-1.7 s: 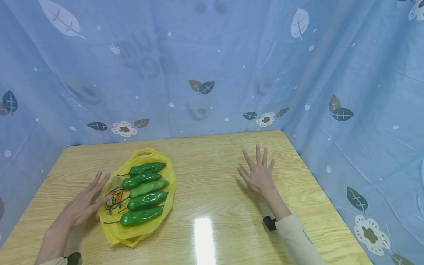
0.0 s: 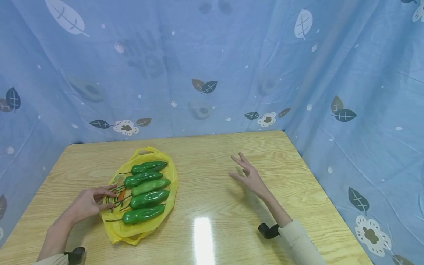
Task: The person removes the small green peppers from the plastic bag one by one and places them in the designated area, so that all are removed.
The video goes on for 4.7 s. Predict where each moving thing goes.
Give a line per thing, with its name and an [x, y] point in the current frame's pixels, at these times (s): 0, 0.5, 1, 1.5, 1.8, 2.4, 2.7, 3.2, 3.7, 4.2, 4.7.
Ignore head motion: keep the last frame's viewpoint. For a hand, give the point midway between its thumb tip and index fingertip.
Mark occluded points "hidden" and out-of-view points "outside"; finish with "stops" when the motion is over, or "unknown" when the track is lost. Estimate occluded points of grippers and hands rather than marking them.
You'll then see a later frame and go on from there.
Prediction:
right hand: [232, 165] [222, 171] [208, 177] [194, 184] [185, 189] [163, 194] [160, 201] [157, 204] [157, 213] [149, 216] [152, 214]

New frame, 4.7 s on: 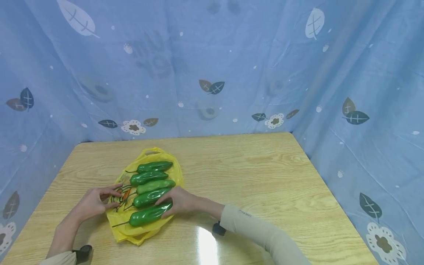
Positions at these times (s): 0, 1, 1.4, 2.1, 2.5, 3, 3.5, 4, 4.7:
dark green pepper: [150, 215] [169, 207] [182, 204] [204, 205] [217, 205] [223, 202] [230, 193] [229, 188] [225, 174]
right hand: [157, 214] [178, 207] [193, 204] [215, 205] [226, 205] [233, 203] [239, 195] [238, 189] [232, 174]

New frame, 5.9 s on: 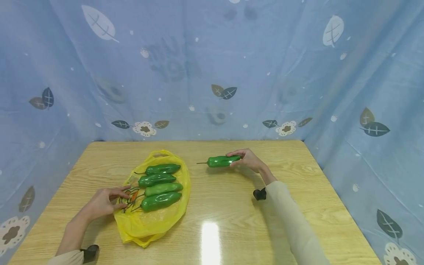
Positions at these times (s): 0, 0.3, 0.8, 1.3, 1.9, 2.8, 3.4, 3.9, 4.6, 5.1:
right hand: [230, 161] [228, 161] [226, 163] [226, 164] [226, 164] [236, 151] [234, 161] [234, 165] [230, 175] [224, 185]

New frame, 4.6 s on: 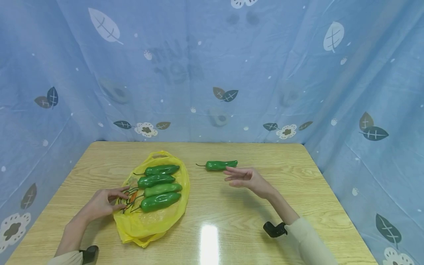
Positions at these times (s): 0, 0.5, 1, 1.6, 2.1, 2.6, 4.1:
right hand: [230, 177] [224, 186] [214, 206] [185, 201] [175, 197] [175, 195] [166, 203]

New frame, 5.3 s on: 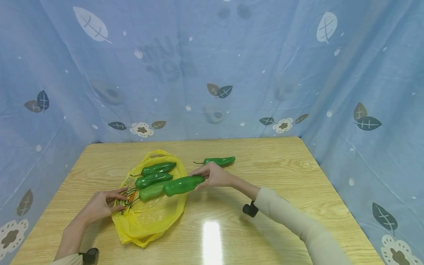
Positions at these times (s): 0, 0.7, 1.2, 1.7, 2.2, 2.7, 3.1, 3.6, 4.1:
dark green pepper: [183, 185] [203, 197] [215, 213] [222, 231] [229, 234] [232, 225] [231, 221] [229, 212] [229, 200]
right hand: [193, 184] [214, 196] [226, 211] [235, 230] [241, 234] [243, 224] [242, 220] [239, 213] [239, 202]

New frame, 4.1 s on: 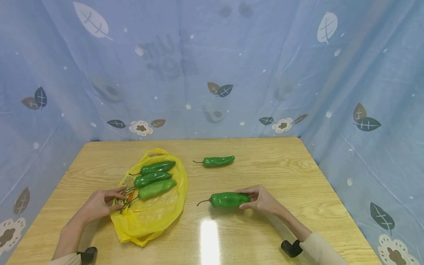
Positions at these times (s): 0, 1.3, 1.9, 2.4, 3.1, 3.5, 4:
dark green pepper: [229, 199] [222, 174] [218, 179] stops
right hand: [239, 201] [230, 175] [227, 179] [226, 179] [227, 174] [222, 162] [214, 167]

